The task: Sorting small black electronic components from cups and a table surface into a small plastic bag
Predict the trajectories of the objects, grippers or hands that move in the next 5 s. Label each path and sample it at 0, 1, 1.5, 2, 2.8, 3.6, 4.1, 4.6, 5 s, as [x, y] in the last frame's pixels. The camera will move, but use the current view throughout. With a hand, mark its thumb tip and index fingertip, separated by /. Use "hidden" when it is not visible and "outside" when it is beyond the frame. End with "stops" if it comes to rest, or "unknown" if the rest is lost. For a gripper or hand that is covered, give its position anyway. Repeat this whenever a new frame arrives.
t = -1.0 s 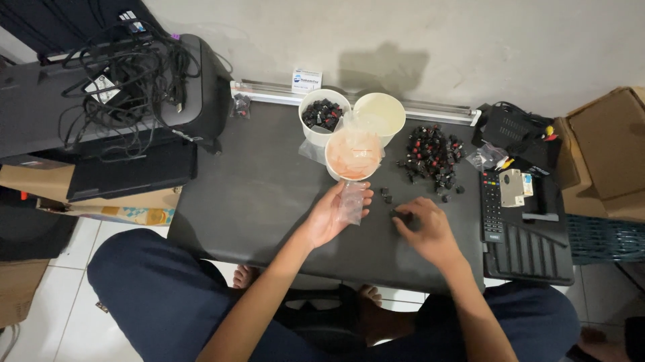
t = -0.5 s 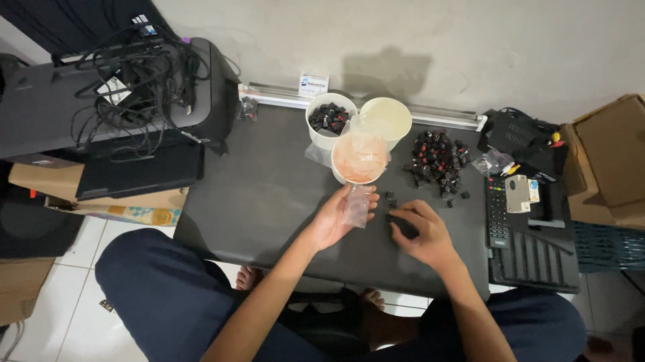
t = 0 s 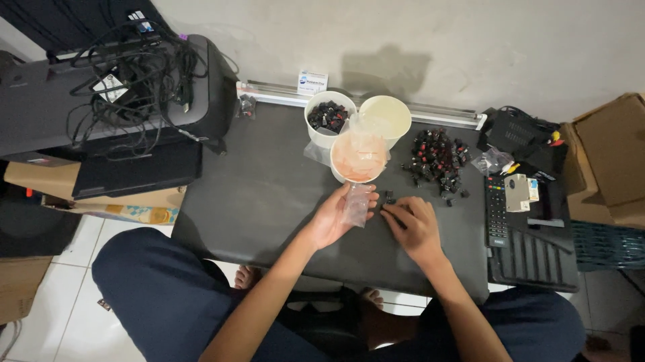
small black electronic component: hidden [433, 179] [407, 189] [397, 185] [380, 187] [382, 191] [389, 194] stops
right hand: [385, 210]/[388, 210] [437, 183]/[435, 181] [410, 190]/[415, 194] [399, 185]/[401, 186] [381, 185]/[383, 188] [385, 193]/[387, 193] [434, 175]/[434, 173] [439, 181]/[441, 175] [432, 182]/[439, 176]

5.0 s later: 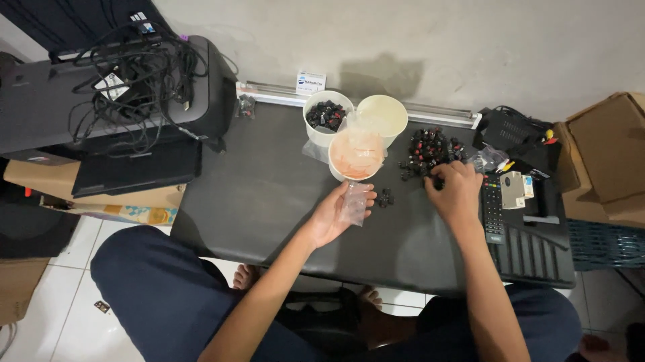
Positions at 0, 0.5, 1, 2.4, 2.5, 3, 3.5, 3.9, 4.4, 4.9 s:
small black electronic component: [427, 178] [408, 189] [386, 192] [383, 192] [386, 192] [386, 192] hidden hidden hidden hidden
small black and red electronic component: hidden hidden hidden hidden hidden hidden [380, 195] [378, 186] [373, 184] [364, 185]
left hand: [347, 179]/[371, 186] [347, 180]/[371, 186] [347, 179]/[372, 186] [348, 180]/[371, 186] [347, 179]/[372, 186] [350, 180]/[371, 186] [353, 182]/[371, 186] [356, 184]/[373, 189] [359, 189]/[375, 192] [357, 189]/[375, 191]
right hand: [429, 181]/[435, 175] [410, 191]/[409, 190] [396, 201]/[390, 193] [395, 197]/[384, 189] [398, 197]/[389, 187] [394, 198]/[394, 196] [382, 197]/[388, 195] [382, 185]/[381, 187] [379, 183]/[375, 182] [389, 179]/[381, 182]

